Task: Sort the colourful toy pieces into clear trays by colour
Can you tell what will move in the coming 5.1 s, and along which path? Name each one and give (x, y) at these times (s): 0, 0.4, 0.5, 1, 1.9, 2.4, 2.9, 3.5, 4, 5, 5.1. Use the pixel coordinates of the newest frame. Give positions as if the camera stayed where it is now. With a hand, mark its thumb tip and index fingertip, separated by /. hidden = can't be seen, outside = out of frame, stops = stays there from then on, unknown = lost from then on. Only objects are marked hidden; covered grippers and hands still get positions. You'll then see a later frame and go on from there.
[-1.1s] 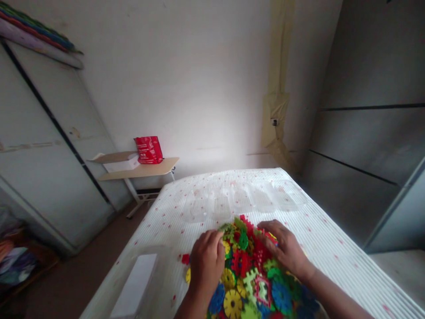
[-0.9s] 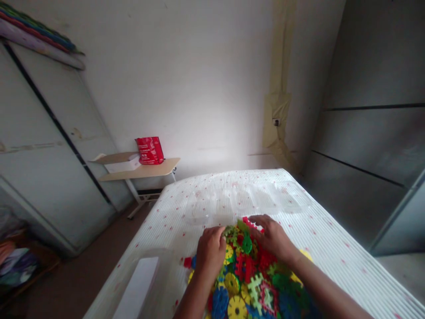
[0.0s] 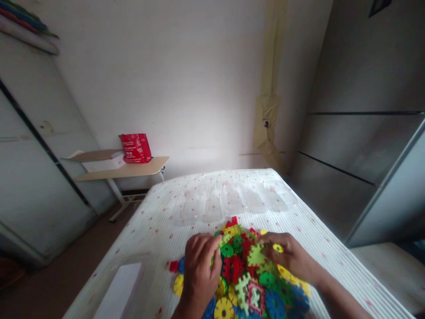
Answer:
light green solid square piece: (256, 254) (254, 247) (253, 250) (245, 261) (254, 261) (243, 273) (240, 280) (236, 275) stops
red solid square piece: hidden hidden hidden hidden (246, 244) (237, 255) (228, 262) (218, 271) (213, 272) stops
red open frame pieces: hidden hidden hidden hidden hidden hidden (254, 241) (255, 258) (257, 253) (274, 223) (273, 224)
left hand: (216, 250)/(223, 240) (225, 262)/(231, 256) (211, 253)/(217, 248) (216, 258)/(223, 254) (233, 305)/(240, 270) (228, 257)/(228, 264) unknown
right hand: (263, 248)/(257, 248) (263, 240)/(260, 241) (262, 245)/(258, 245) (263, 258)/(254, 249) (268, 261)/(268, 262) (257, 271)/(256, 279) (257, 277)/(257, 280) (268, 250)/(260, 247) (267, 244)/(261, 237) (276, 231)/(280, 230) (276, 231)/(277, 227)

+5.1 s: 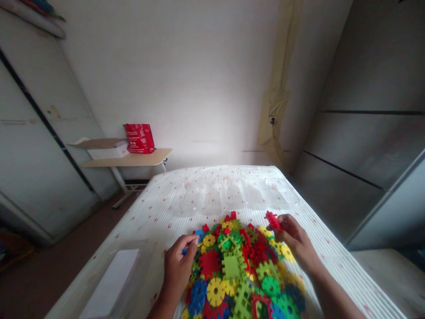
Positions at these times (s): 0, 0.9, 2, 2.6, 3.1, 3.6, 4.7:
light green solid square piece: (231, 266) (231, 266) (231, 266) (231, 266) (231, 266) (231, 266) (231, 250)
red open frame pieces: (273, 221) (244, 234) (290, 199) (278, 193) (272, 194) stops
right hand: (275, 228)/(277, 224) (247, 240)/(245, 237) (291, 197)/(297, 196) (284, 182)/(285, 183) (279, 208)/(277, 208) (236, 294)/(222, 259) (228, 250)/(230, 232)

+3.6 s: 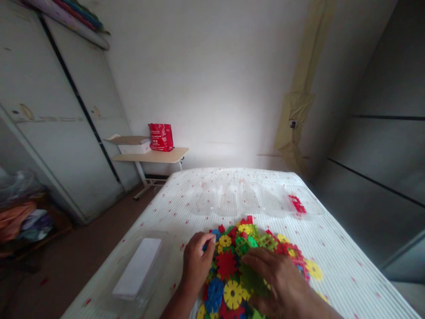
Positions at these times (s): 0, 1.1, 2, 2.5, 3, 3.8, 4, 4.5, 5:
light green solid square piece: (248, 276) (249, 255) (253, 267) (278, 194) (274, 207) stops
right hand: (256, 300)/(241, 262) (247, 254)/(248, 236) (252, 276)/(251, 257) (278, 199)/(279, 191) (269, 202)/(274, 199) (268, 205)/(268, 201) (268, 204)/(269, 199) (296, 216)/(288, 216) (269, 247)/(268, 237)

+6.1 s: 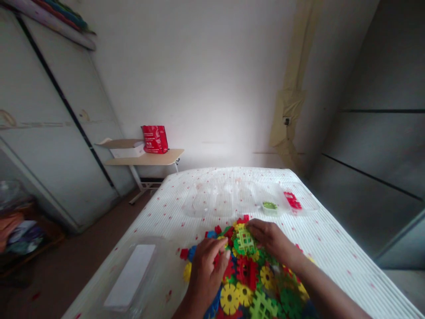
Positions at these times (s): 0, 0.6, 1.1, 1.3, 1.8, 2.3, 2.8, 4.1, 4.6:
light green lattice square piece: (244, 239) (217, 238) (218, 239) (217, 241) (219, 245) (218, 244) (218, 244) (216, 243) (218, 245)
light green solid square piece: hidden (240, 245) (241, 241) (235, 234) (222, 244) (219, 239) (219, 238) (218, 240) (220, 244)
light green lattice square piece: hidden hidden hidden hidden hidden hidden (253, 233) (220, 241) (221, 245)
left hand: (226, 252)/(229, 242) (213, 241)/(211, 249) (216, 242)/(214, 247) (216, 240)/(217, 242) (218, 243)/(221, 244) (215, 241)/(215, 238) (217, 242)/(214, 240) (215, 242)/(216, 243) (218, 246)/(218, 243)
right hand: (249, 229)/(247, 239) (242, 228)/(240, 237) (241, 254)/(234, 232) (240, 247)/(230, 220) (232, 255)/(217, 231) (251, 226)/(246, 225) (254, 231)/(252, 235) (234, 252)/(224, 245) (240, 257)/(219, 234)

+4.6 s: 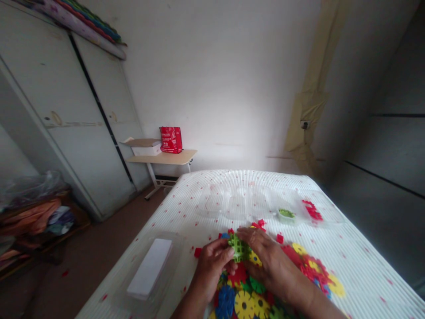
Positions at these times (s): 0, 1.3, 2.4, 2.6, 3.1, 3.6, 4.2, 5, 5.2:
light green lattice square piece: (236, 248) (254, 245) (281, 203) (284, 206) stops
light green solid square piece: (236, 247) (254, 245) (281, 204) (282, 206) hidden hidden hidden hidden hidden
light green lattice square piece: (238, 248) (255, 245) (281, 203) (284, 206) stops
left hand: (234, 249)/(234, 246) (239, 250)/(240, 247) (234, 248)/(235, 248) (235, 248)/(235, 248) (225, 241)/(223, 240) (218, 240)/(215, 238) stops
right hand: (256, 263)/(236, 237) (262, 258)/(248, 225) (285, 208)/(275, 197) (287, 201)/(276, 196) (312, 218)/(302, 217) (324, 295)/(302, 267) (344, 306)/(311, 262) (334, 282)/(320, 255) (332, 284)/(316, 254)

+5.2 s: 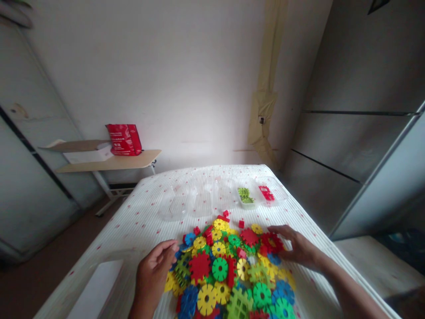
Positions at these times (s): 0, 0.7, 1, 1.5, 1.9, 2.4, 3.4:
red square pieces: (249, 237) (251, 233) (251, 234) (248, 234) (246, 234) (277, 190) (263, 186)
right hand: (278, 251)/(268, 230) (255, 238)/(254, 220) (251, 238)/(254, 226) (245, 239)/(251, 228) (247, 241)/(249, 226) (272, 196)/(277, 184) (260, 186)/(264, 183)

